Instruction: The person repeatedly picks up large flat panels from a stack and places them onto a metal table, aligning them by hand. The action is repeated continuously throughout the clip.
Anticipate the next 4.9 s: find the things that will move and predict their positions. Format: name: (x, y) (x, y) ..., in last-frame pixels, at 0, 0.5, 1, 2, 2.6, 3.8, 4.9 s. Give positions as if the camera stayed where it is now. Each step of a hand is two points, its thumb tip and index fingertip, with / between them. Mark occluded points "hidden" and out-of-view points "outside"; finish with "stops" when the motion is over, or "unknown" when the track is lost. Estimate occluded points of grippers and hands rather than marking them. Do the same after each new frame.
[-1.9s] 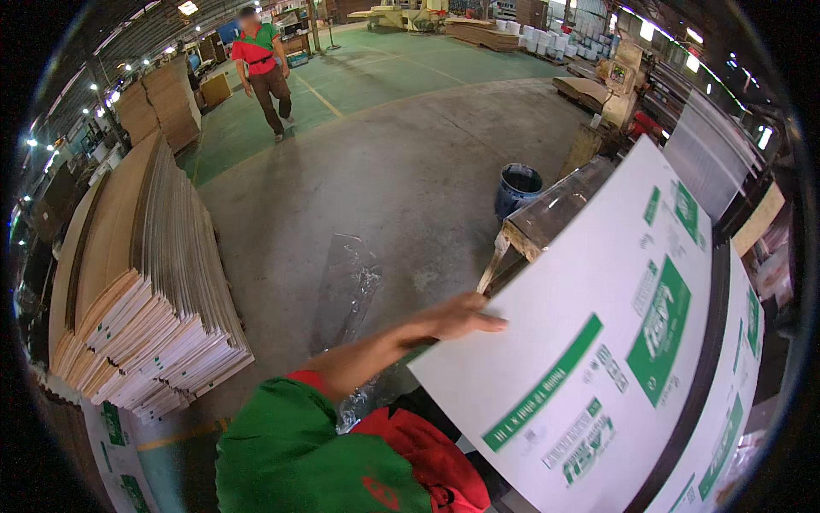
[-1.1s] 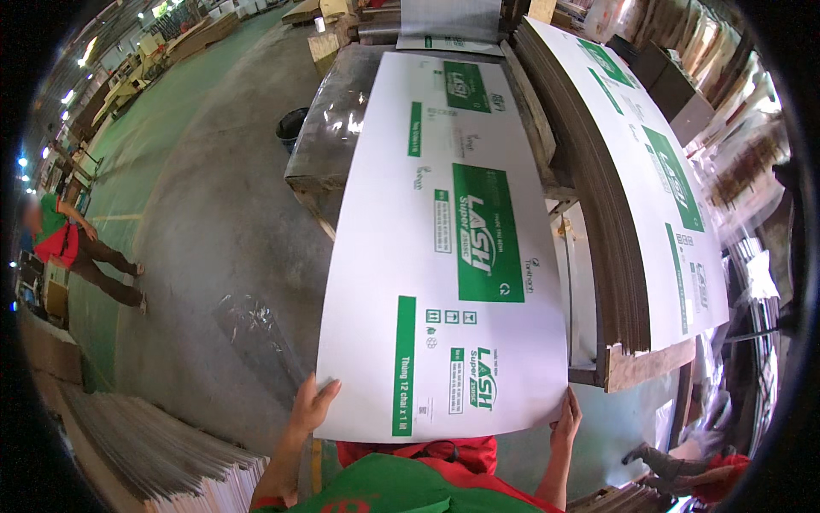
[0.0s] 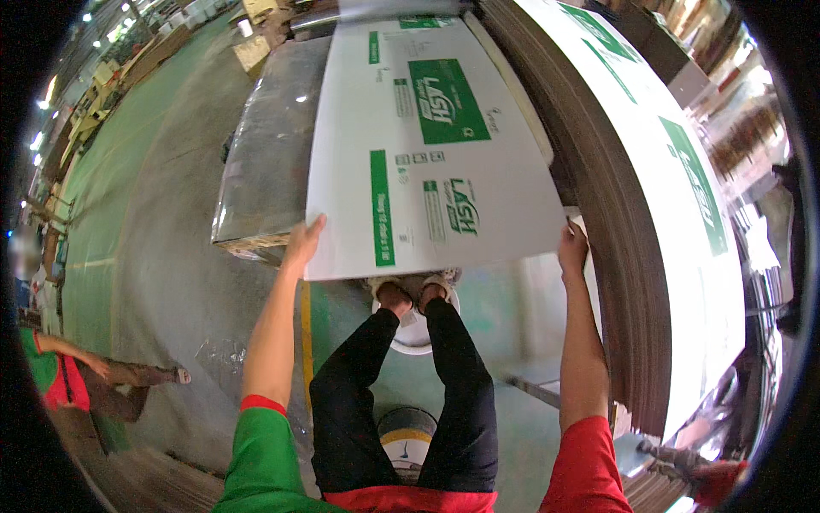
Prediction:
white cardboard panel with green print: (664, 167) (664, 167) (659, 205) (427, 307) (442, 222) (429, 112) hidden
white cardboard panel with green print: hidden hidden hidden (669, 202) (669, 202) (669, 202) (426, 351)
left hand: (321, 219)/(316, 230) (453, 334)/(425, 334) (609, 423)/(604, 410) (337, 502)/(337, 491) (343, 421)/(338, 402) (496, 332)/(488, 323) outside/(324, 501)
right hand: (560, 229)/(565, 222) (646, 407)/(675, 385) (645, 475)/(662, 452) (568, 466)/(574, 450) (577, 375)/(580, 363) (670, 345)/(677, 326) (620, 463)/(624, 446)

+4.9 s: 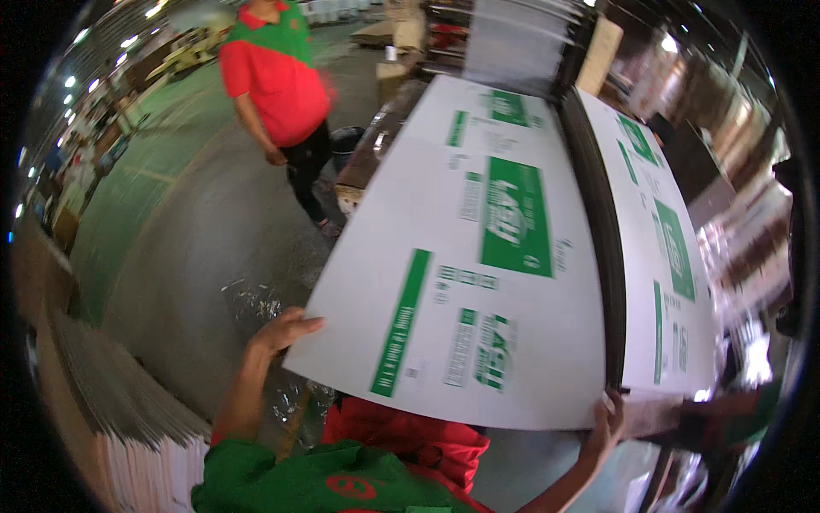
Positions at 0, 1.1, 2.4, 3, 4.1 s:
white cardboard panel with green print: (484, 205) (501, 200) (534, 155) stops
white cardboard panel with green print: (657, 241) (657, 241) (657, 241) (594, 282) (473, 264)
left hand: (325, 324)/(330, 328) (380, 298)/(370, 279) (540, 353)/(537, 351) (424, 411)/(431, 398) (310, 411)/(298, 371)
right hand: (602, 408)/(606, 395) (570, 370)/(573, 360) (613, 426)/(631, 405) (628, 479)/(641, 482) (532, 462)/(538, 454)

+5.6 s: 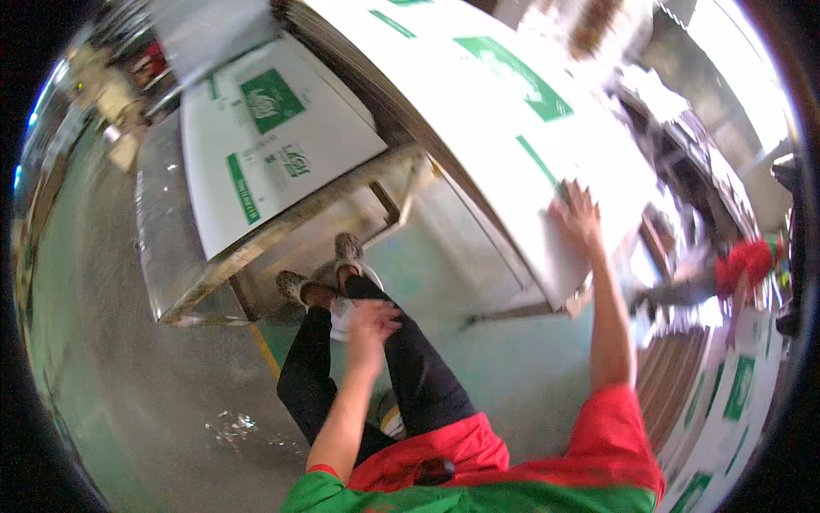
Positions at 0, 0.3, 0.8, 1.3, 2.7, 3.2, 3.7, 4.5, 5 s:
white cardboard panel with green print: (493, 83) (512, 120) (370, 263) (298, 334) (276, 188) (257, 146) stops
white cardboard panel with green print: hidden hidden (513, 100) (513, 100) (513, 100) (513, 100) (493, 120) (284, 310) (301, 318)
left hand: (369, 309)/(379, 302) (536, 274)/(526, 278) outside/(306, 494) (322, 502)/(292, 483) (261, 355)/(241, 342) (205, 308)/(201, 314) (537, 304)/(531, 328) (323, 507)/(314, 495) outside/(298, 504)
right hand: (547, 203)/(556, 178) (589, 229)/(593, 215) (598, 339)/(595, 319) (525, 367)/(523, 347) (461, 231)/(462, 223) (482, 241)/(471, 214) (581, 239)/(577, 226) (528, 379)/(525, 375) (545, 384)/(539, 373)

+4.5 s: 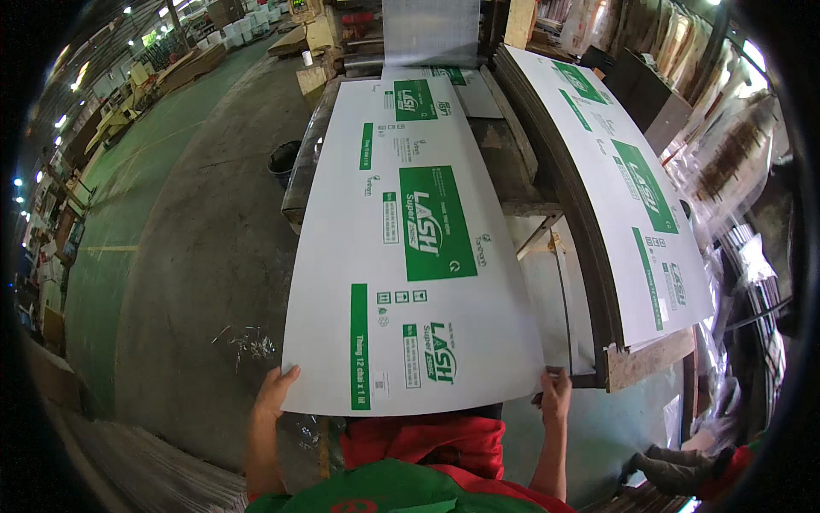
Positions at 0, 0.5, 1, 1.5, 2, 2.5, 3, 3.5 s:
white cardboard panel with green print: (404, 208) (419, 210) (434, 177) (442, 142) (446, 112) stops
white cardboard panel with green print: (625, 182) (625, 182) (625, 182) (625, 182) (625, 182) (625, 182) (634, 168) (489, 227)
left hand: (300, 369)/(299, 362) (303, 382)/(285, 346) (331, 321)/(311, 296) (353, 256)/(336, 243) (349, 189)/(324, 181) (460, 333)/(459, 326) (551, 305)/(578, 311) (311, 419)/(317, 404)
right hand: (548, 373)/(546, 371) (557, 395)/(555, 385) (560, 347)/(558, 339) (557, 275)/(556, 271) (526, 222)/(532, 217) (623, 342)/(636, 327) (600, 374)/(601, 348) (601, 423)/(606, 417)

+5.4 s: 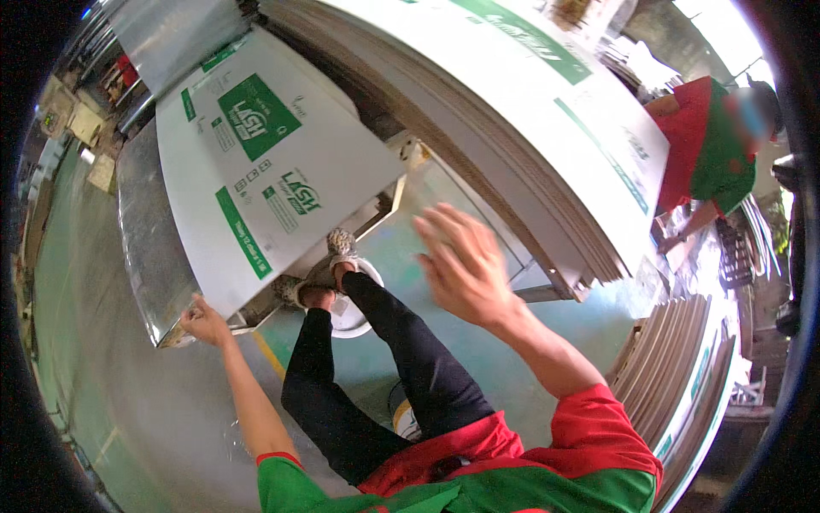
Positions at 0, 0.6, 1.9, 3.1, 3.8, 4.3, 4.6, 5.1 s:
white cardboard panel with green print: (512, 49) (579, 116) (412, 461) (308, 238) (235, 192) stops
white cardboard panel with green print: hidden hidden (565, 101) (565, 101) (565, 101) (544, 101) (506, 171) (332, 436)
left hand: (199, 294)/(187, 310) (613, 307)/(598, 311) outside (321, 420)/(290, 409) (497, 407)/(492, 397) (648, 290)/(623, 282) outside/(503, 494) outside
right hand: (446, 254)/(441, 221) (616, 262)/(618, 233) (590, 392)/(586, 378) (517, 255)/(511, 245) (648, 254)/(651, 222) (644, 254)/(638, 226) (653, 281)/(654, 249) (575, 414)/(566, 392)

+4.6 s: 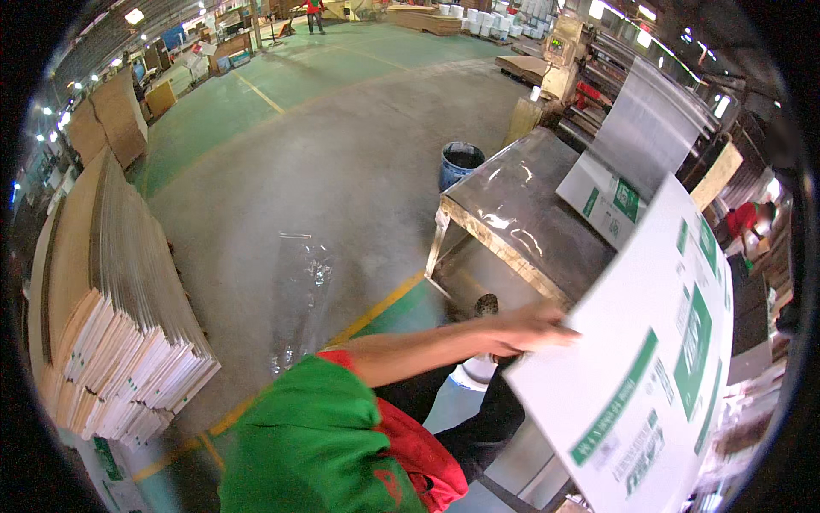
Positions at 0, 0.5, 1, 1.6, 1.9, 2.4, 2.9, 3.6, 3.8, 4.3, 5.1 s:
white cardboard panel with green print: (669, 340) (535, 268) (550, 276) (592, 247) (601, 242) (619, 250) (619, 250) (619, 250) (619, 250) (619, 250) hidden
white cardboard panel with green print: hidden (697, 386) (697, 386) (697, 386) (697, 386) (697, 386) (674, 391) (499, 314) (506, 320) (509, 328) (554, 276)
left hand: (580, 340)/(569, 349) (360, 294)/(359, 300) (349, 311)/(352, 307) (453, 270)/(444, 273) (473, 249)/(463, 252) (504, 373)/(501, 372) (574, 471)/(566, 466) (313, 372)/(316, 369) (318, 380)/(323, 355) (317, 374)/(325, 342) (439, 306)/(432, 287)
right hand: (643, 473)/(657, 469) (525, 469)/(537, 458) (492, 506)/(501, 499) (575, 424)/(581, 419) (589, 388)/(591, 386) (624, 489)/(644, 480) unknown

